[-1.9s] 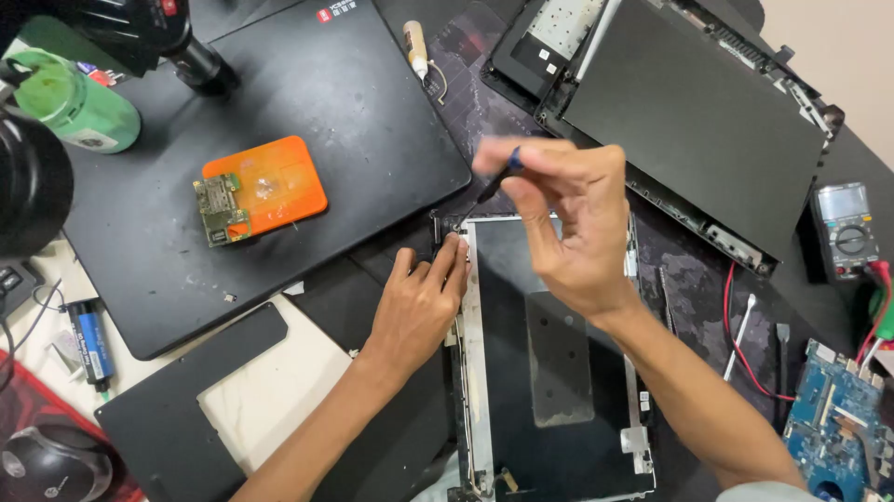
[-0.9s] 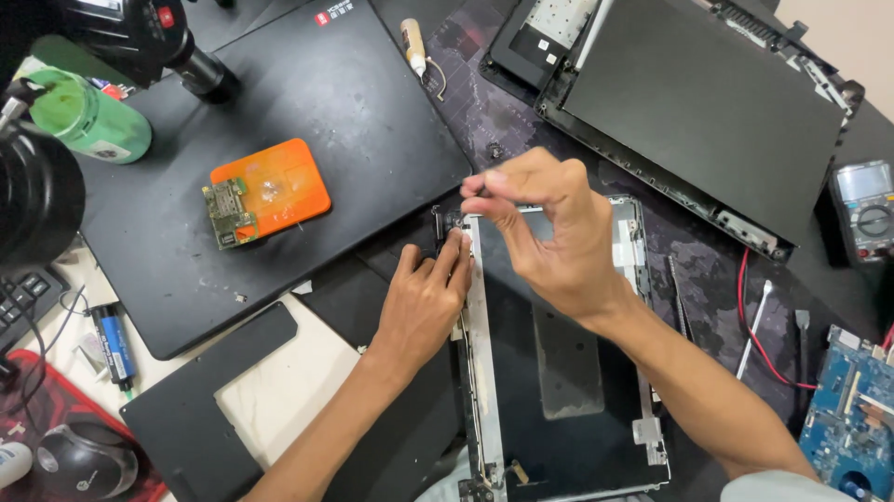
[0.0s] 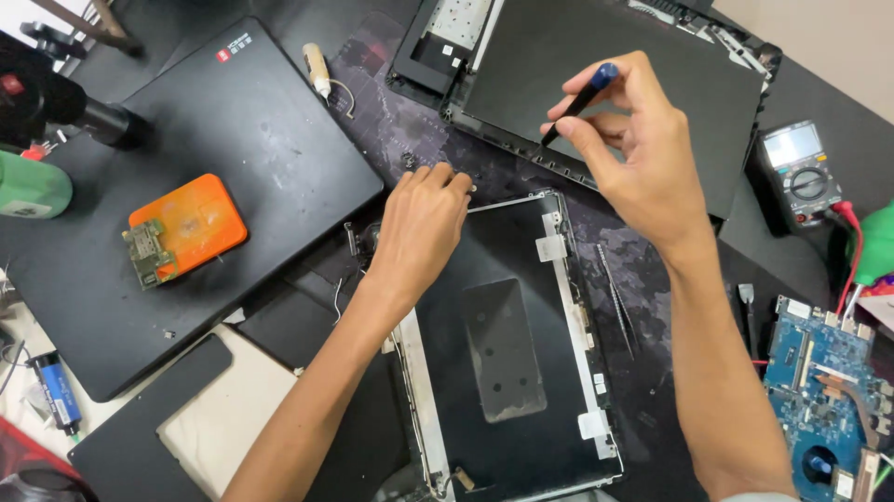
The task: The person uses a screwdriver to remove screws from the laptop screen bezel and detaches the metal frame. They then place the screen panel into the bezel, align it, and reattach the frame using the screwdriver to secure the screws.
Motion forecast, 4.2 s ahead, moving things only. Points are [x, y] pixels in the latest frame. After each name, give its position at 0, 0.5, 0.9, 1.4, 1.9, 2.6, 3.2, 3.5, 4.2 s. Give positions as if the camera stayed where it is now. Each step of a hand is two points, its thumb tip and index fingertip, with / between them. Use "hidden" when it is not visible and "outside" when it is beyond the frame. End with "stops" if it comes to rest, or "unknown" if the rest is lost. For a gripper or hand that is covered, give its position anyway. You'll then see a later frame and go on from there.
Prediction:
black precision screwdriver with blue cap: [574, 107] [584, 103] [637, 114] [623, 135] [467, 213] [390, 238] [383, 236] [374, 236] [370, 245]
tiny screw: [472, 188] [482, 176] [449, 161] [442, 169] [372, 244] [353, 262] [347, 264] [341, 267] [335, 272]
left hand: [465, 199]/[461, 191] [475, 187]/[468, 183] [426, 168]/[436, 165] [428, 170]/[439, 169] [297, 131]/[328, 115] [282, 135]/[311, 126] [295, 210]/[293, 205] [341, 317]/[338, 273] [322, 308]/[314, 280]
right hand: [564, 122]/[578, 89] [574, 117]/[585, 85] [632, 114]/[681, 96] [621, 130]/[674, 123] [470, 213]/[518, 182] [390, 252]/[417, 211] [390, 239]/[423, 201] [390, 235]/[421, 198] [397, 242]/[408, 218]

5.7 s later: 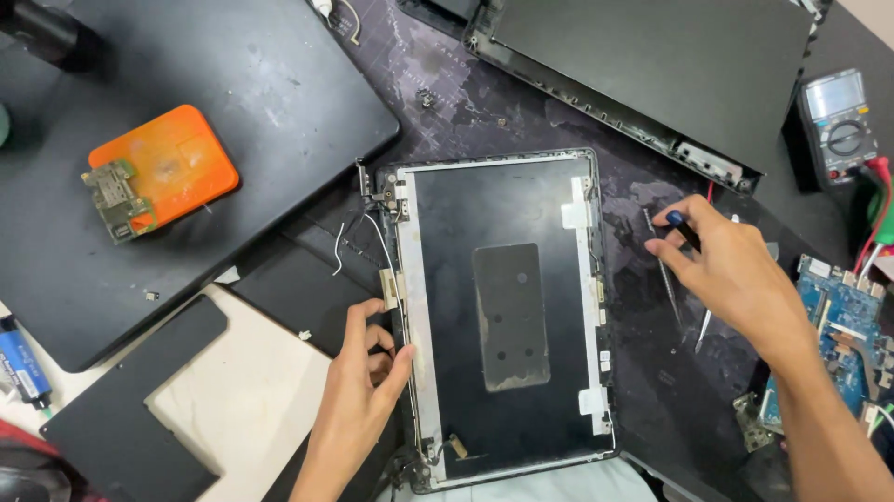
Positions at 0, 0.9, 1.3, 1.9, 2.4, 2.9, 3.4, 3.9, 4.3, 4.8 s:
black precision screwdriver with blue cap: [686, 231] [640, 286] [686, 262] [619, 215] stops
black laptop screen cover with metal frame and hinges: [504, 319] [460, 333] [451, 306] [465, 329] stops
thin white and black antenna cable: [356, 216] [356, 216] [356, 216] [356, 216] [514, 142] [466, 131] [560, 264] [540, 306] [568, 278] [543, 203]
left hand: [411, 349]/[385, 309] [390, 269]/[402, 224] [417, 218]/[426, 190] [410, 278]/[439, 221] [432, 274]/[442, 227] [433, 276]/[444, 226] [434, 276]/[446, 223] [437, 273]/[447, 221] [435, 275]/[453, 225] [443, 275]/[455, 230]
right hand: [658, 244]/[666, 221] [604, 293]/[630, 267] [645, 272]/[644, 246] [558, 245]/[554, 223] [516, 213]/[506, 188] [485, 221]/[465, 182] [500, 239]/[490, 221] [493, 257]/[489, 231] [511, 260]/[498, 239] [506, 222]/[497, 203]

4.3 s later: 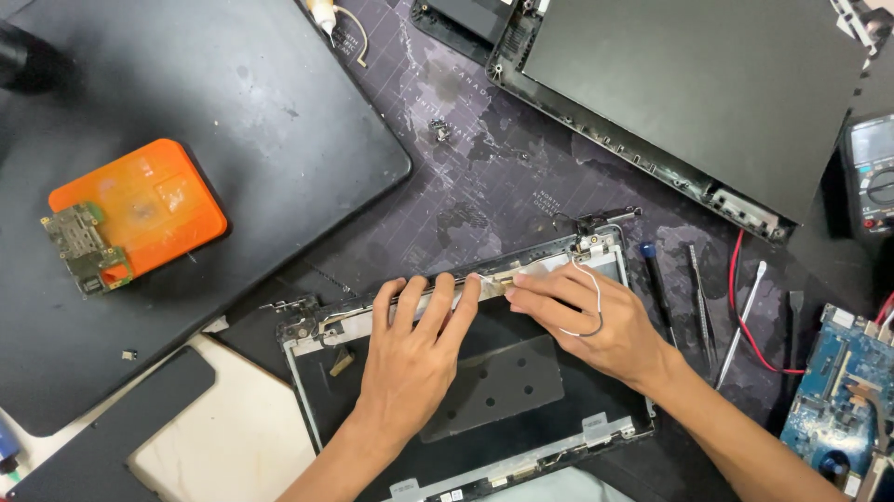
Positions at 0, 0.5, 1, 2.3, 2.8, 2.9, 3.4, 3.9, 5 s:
thin white and black antenna cable: [590, 333] [571, 255] [531, 250] [575, 257] [594, 258] [592, 257] [605, 252] [593, 254] [577, 252]
left hand: [448, 327]/[470, 279] [456, 327]/[472, 283] [455, 328]/[468, 281] [454, 318]/[481, 268] [483, 341]/[505, 294] [482, 342]/[504, 293] [482, 333]/[513, 294] [488, 333]/[516, 298] [493, 332]/[522, 298]
right hand: [531, 316]/[518, 296] [528, 278]/[519, 259] [514, 286]/[518, 271] [535, 276]/[541, 266] [549, 272]/[554, 260] [558, 272]/[561, 260] [570, 264]/[575, 253] [561, 267]/[568, 253] [554, 269]/[567, 259]

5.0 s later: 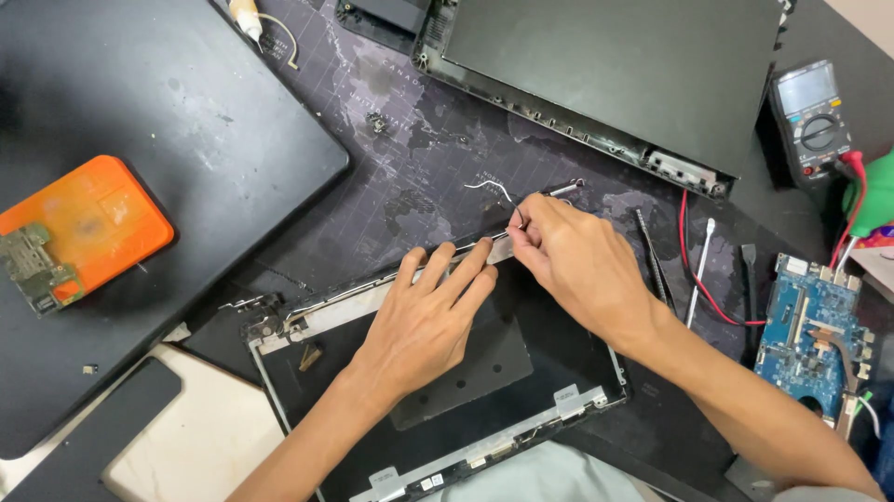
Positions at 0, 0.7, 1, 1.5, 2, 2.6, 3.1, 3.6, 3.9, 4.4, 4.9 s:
thin white and black antenna cable: [517, 209] [513, 196] [504, 190] [500, 189] [489, 185] [497, 188] [503, 190] [532, 201] [532, 207] [528, 218] [531, 221]
left hand: [462, 306]/[485, 269] [464, 309]/[486, 268] [460, 310]/[489, 270] [462, 307]/[490, 269] [465, 310]/[491, 272] [463, 308]/[491, 270] [461, 309]/[494, 269] [478, 286]/[508, 226] [489, 289]/[514, 226] [492, 282]/[521, 226] [492, 285]/[513, 230]
right hand: [513, 237]/[525, 226] [505, 234]/[530, 209] [502, 237]/[523, 216] [502, 237]/[518, 217] [503, 231]/[509, 208] [514, 227]/[508, 210] [517, 216]/[524, 196] [548, 193]/[557, 169] [538, 213]/[546, 202] [541, 222]/[529, 208] [549, 232]/[540, 220]

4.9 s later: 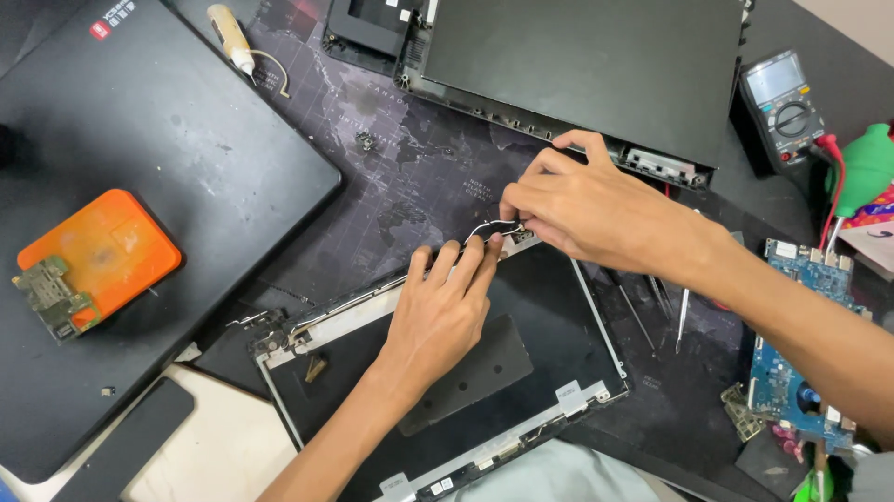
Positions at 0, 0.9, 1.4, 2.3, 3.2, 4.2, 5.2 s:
thin white and black antenna cable: [508, 223] [507, 218] [498, 226] [507, 205] [508, 207] stops
left hand: [478, 288]/[492, 233] [478, 288]/[493, 230] [478, 288]/[495, 232] [481, 284]/[509, 227] [481, 279]/[510, 231] [514, 216]/[510, 208] [517, 218]/[514, 212]
right hand: [527, 232]/[517, 221] [520, 222]/[516, 214] [521, 232]/[514, 222] [536, 267]/[531, 238] [530, 270]/[527, 236] [530, 270]/[532, 227] [528, 271]/[535, 222]

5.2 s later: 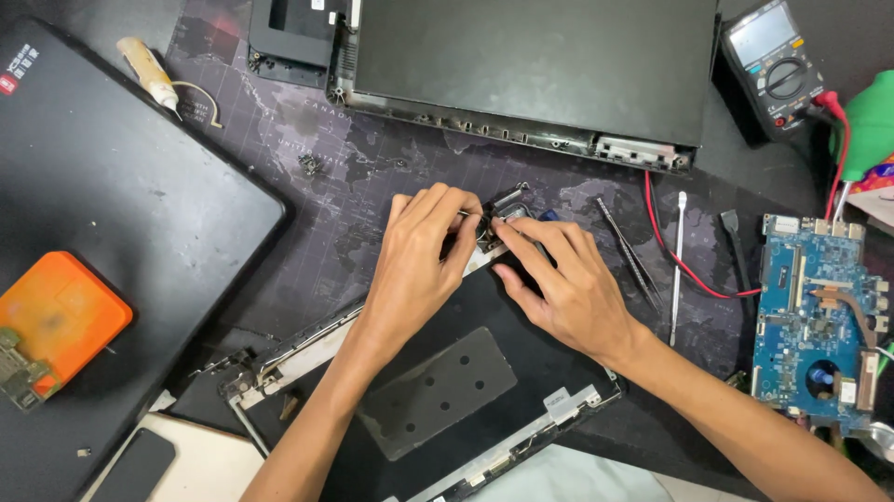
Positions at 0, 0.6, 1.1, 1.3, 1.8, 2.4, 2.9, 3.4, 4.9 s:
left hand: [478, 223]/[472, 217] [478, 219]/[467, 219] [479, 220]/[471, 216] [472, 225]/[463, 221] [458, 226]/[451, 221] [446, 324]/[432, 282] [453, 322]/[436, 271] [452, 322]/[437, 272] [433, 329]/[414, 288]
right hand: [500, 274]/[498, 225] [501, 271]/[493, 235] [501, 269]/[495, 231] [502, 270]/[496, 232] [500, 269]/[489, 227] [498, 272]/[482, 230] [507, 290]/[465, 260] [506, 292]/[464, 262] [487, 296]/[437, 276]

